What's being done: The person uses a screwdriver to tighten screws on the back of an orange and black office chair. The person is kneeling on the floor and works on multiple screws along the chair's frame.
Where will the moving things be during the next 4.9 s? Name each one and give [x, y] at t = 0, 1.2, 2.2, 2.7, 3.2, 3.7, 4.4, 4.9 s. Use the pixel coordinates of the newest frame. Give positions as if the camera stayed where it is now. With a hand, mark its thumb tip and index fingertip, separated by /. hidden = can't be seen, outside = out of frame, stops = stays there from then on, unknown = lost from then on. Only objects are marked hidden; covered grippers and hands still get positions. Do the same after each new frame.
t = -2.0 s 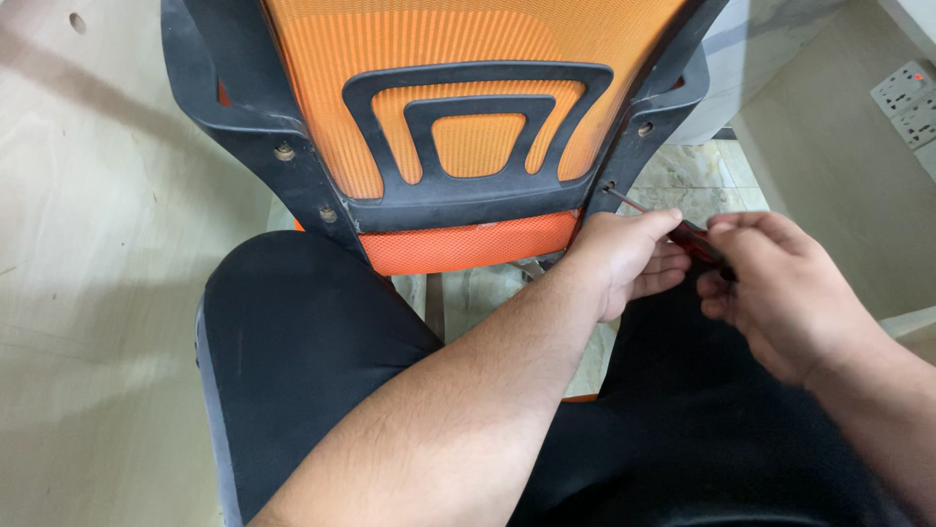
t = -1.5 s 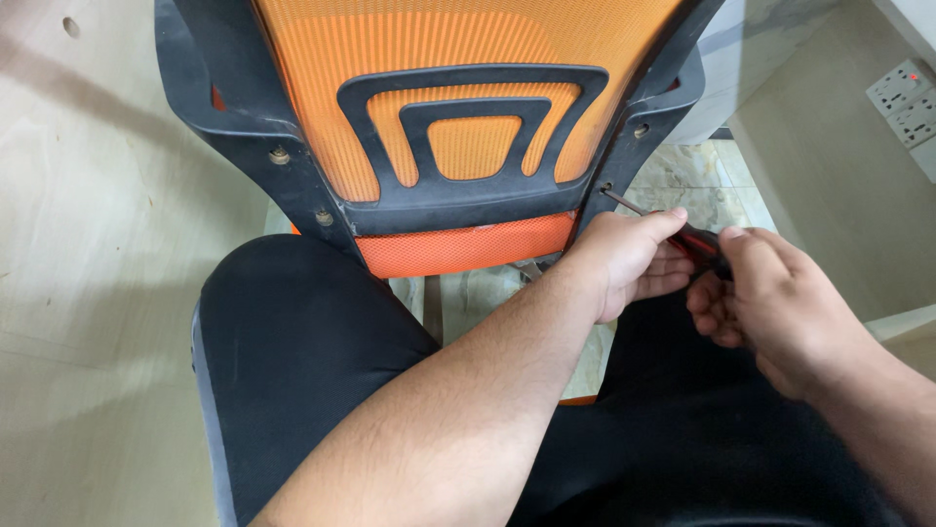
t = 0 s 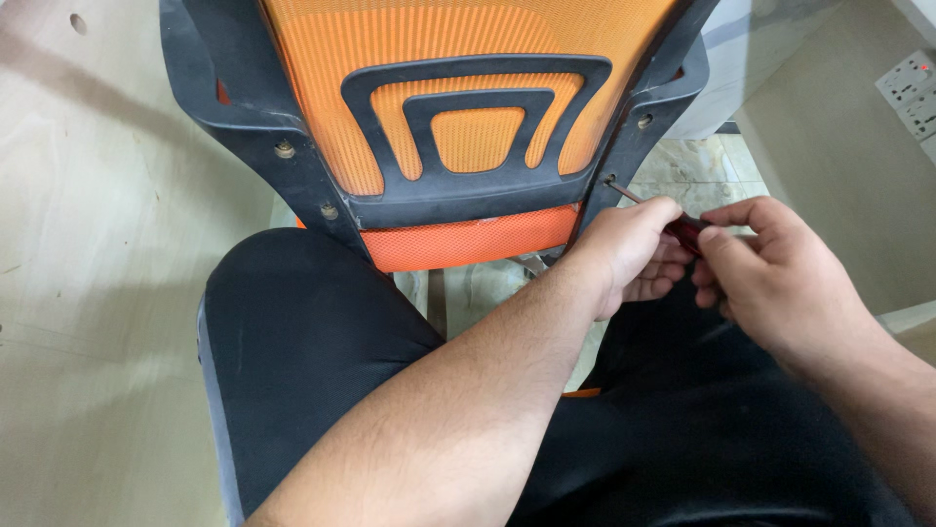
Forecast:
red and black screwdriver: [682, 228] [686, 224] [679, 233] [671, 241] [670, 244] [670, 246] [661, 246] [659, 255]
left hand: [678, 205]/[687, 241] [682, 198]/[693, 237] [677, 205]/[689, 248] [671, 221]/[682, 253] [675, 219]/[680, 260] [673, 223]/[679, 265] [661, 221]/[674, 256] [661, 231]/[663, 266]
right hand: [705, 237]/[703, 230] [716, 232]/[698, 234] [708, 235]/[690, 236] [696, 251]/[686, 248] [690, 279]/[695, 256] [690, 288]/[701, 258] [687, 258]/[662, 265] [676, 279]/[671, 267]

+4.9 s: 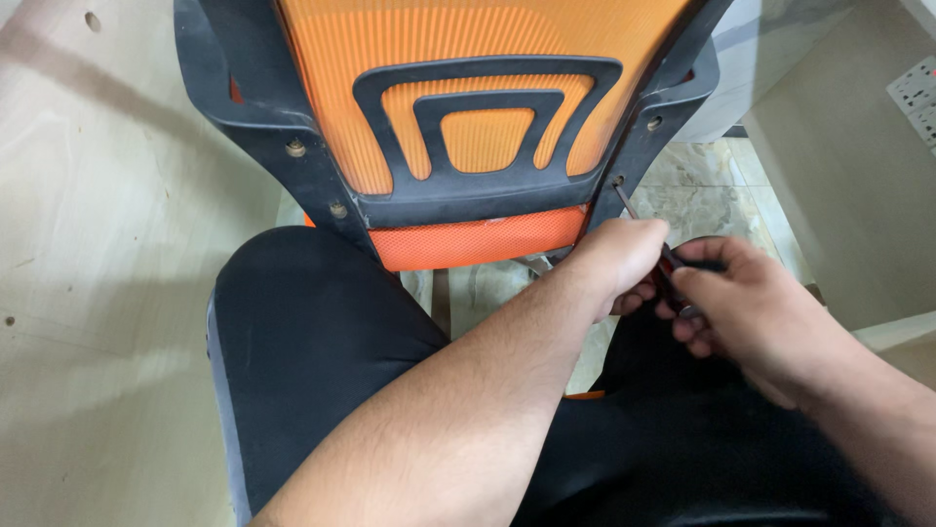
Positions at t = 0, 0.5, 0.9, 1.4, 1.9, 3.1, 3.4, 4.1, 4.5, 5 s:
red and black screwdriver: [665, 255] [676, 244] [686, 238] [690, 240] [693, 241] [696, 249] [698, 241] [691, 250] stops
left hand: [668, 231]/[668, 266] [678, 216]/[684, 256] [687, 216]/[693, 248] [693, 219]/[694, 256] [694, 221]/[696, 262] [695, 231]/[703, 266] stops
right hand: [682, 278]/[677, 267] [694, 278]/[698, 259] [716, 232]/[684, 248] [718, 264]/[713, 250] [707, 281]/[715, 241] [723, 254]/[695, 265] [712, 264]/[718, 242] [718, 263]/[714, 255] [716, 262]/[701, 269] [721, 264]/[713, 259]

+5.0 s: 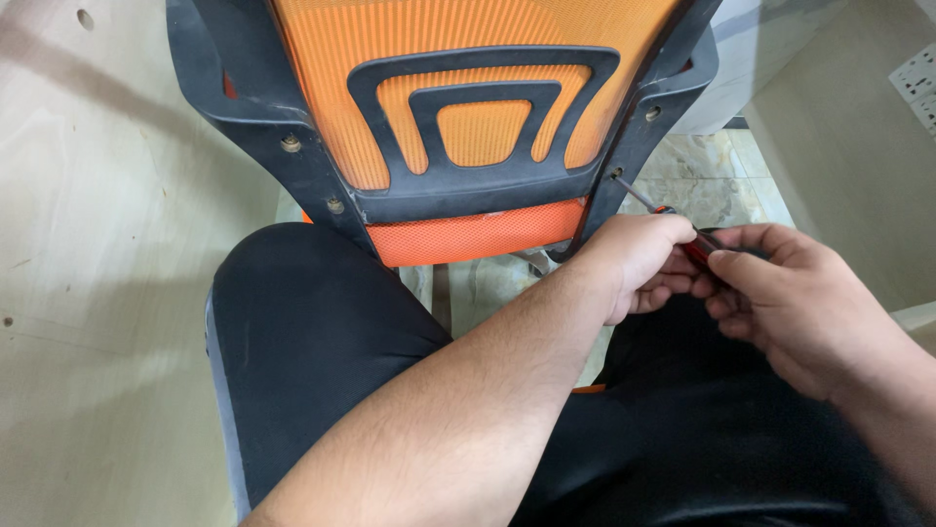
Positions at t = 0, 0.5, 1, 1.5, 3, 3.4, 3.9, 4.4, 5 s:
left hand: [692, 231]/[699, 256] [694, 232]/[702, 253] [694, 227]/[696, 258] [691, 225]/[693, 258] [694, 220]/[695, 258] [689, 222]/[699, 258] [686, 214]/[698, 258] [687, 227]/[697, 259] [689, 218]/[696, 258]
right hand: [722, 258]/[713, 253] [725, 250]/[710, 248] [721, 258]/[710, 255] [702, 266]/[707, 252] [706, 283]/[706, 237] [714, 257]/[704, 239] [715, 264]/[703, 265] [720, 253]/[700, 247] [712, 287]/[718, 242]

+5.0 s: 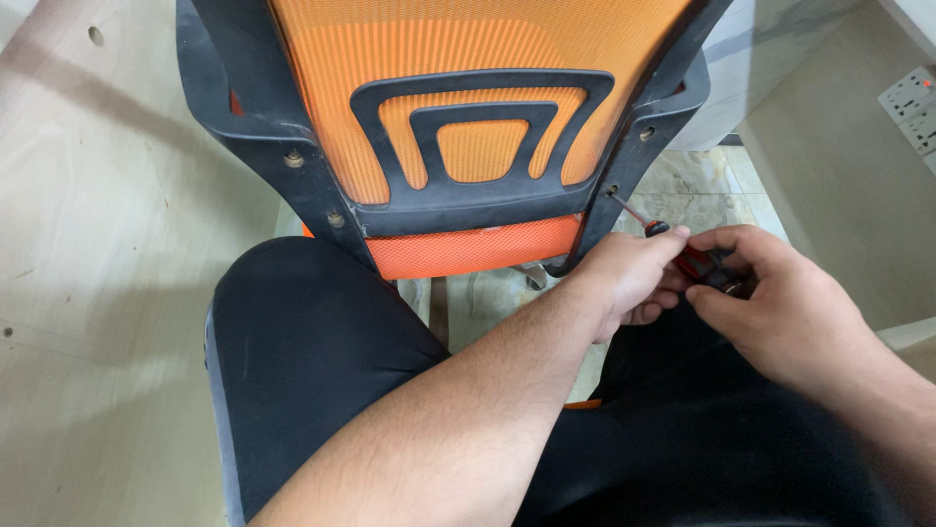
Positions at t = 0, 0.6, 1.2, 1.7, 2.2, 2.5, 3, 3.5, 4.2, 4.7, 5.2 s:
red and black screwdriver: [684, 255] [678, 251] [671, 257] [676, 255] [676, 252] [679, 258] [672, 263] [679, 257] [673, 255] [672, 259] [665, 265]
right hand: [702, 301]/[707, 257] [700, 264]/[692, 251] [706, 268]/[680, 274] [706, 273]/[685, 274] [709, 261]/[680, 266] [688, 297]/[697, 262] [681, 308]/[678, 263] [689, 302]/[708, 265] [697, 264]/[670, 267] [700, 264]/[669, 273] [684, 274]/[668, 271]

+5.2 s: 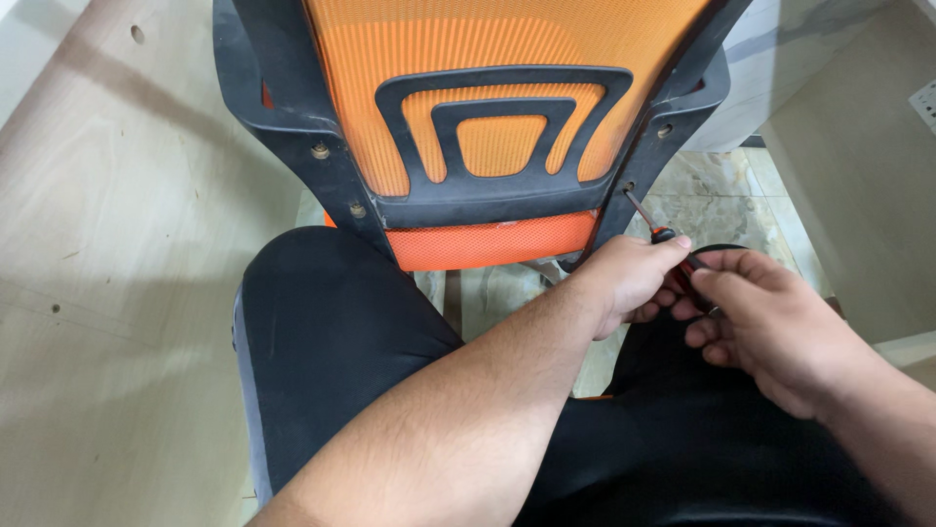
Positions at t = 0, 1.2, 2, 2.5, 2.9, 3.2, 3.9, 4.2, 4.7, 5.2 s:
red and black screwdriver: [679, 263] [679, 246] [684, 252] [686, 250] [684, 250] [689, 243] [682, 248] [680, 245] [688, 250] [678, 253]
left hand: [688, 242]/[692, 279] [640, 223]/[598, 214] [632, 198]/[606, 223] [629, 207]/[604, 223] [638, 212]/[595, 212] [635, 213]/[592, 215] [668, 232]/[639, 241] [640, 229]/[606, 227] [629, 219]/[604, 237] [646, 211]/[606, 233]
right hand: [698, 272]/[682, 270] [714, 266]/[690, 273] [714, 257]/[688, 271] [689, 271]/[693, 249] [694, 252]/[679, 265] [700, 267]/[701, 248] [695, 250]/[673, 261] [699, 246]/[680, 257] [716, 251]/[691, 257] [694, 255]/[674, 262]

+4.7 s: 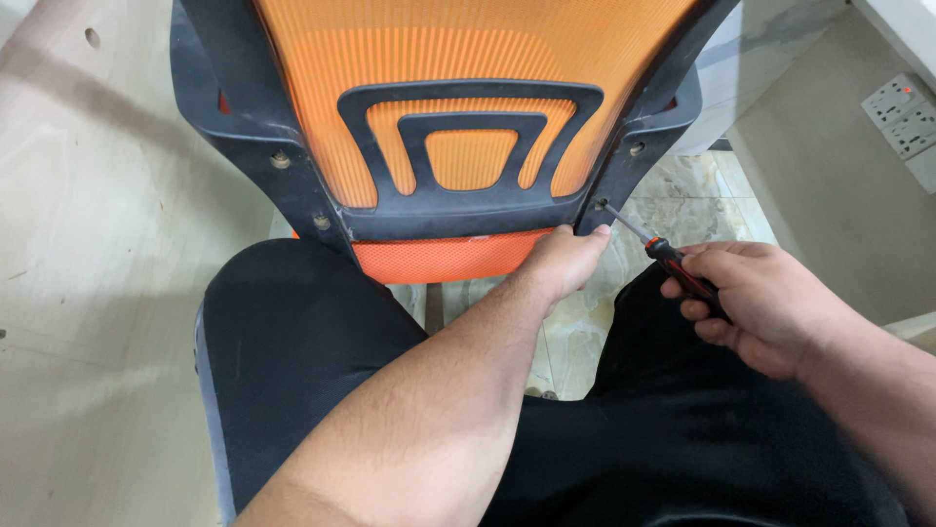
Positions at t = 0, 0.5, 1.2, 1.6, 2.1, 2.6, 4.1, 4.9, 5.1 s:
left hand: [610, 228]/[586, 245] [625, 220]/[588, 242] [636, 227]/[599, 246] [636, 225]/[599, 240] [628, 223]/[584, 234] [647, 231]/[651, 256] [665, 240]/[660, 261] [660, 236]/[663, 254] [670, 233]/[662, 256]
right hand: [693, 259]/[670, 265] [673, 263]/[654, 270] [663, 271]/[648, 258] [690, 251]/[667, 245] [684, 260]/[660, 265] [677, 265]/[643, 276] [671, 305]/[692, 249] [695, 267]/[679, 266] [671, 297]/[690, 255]

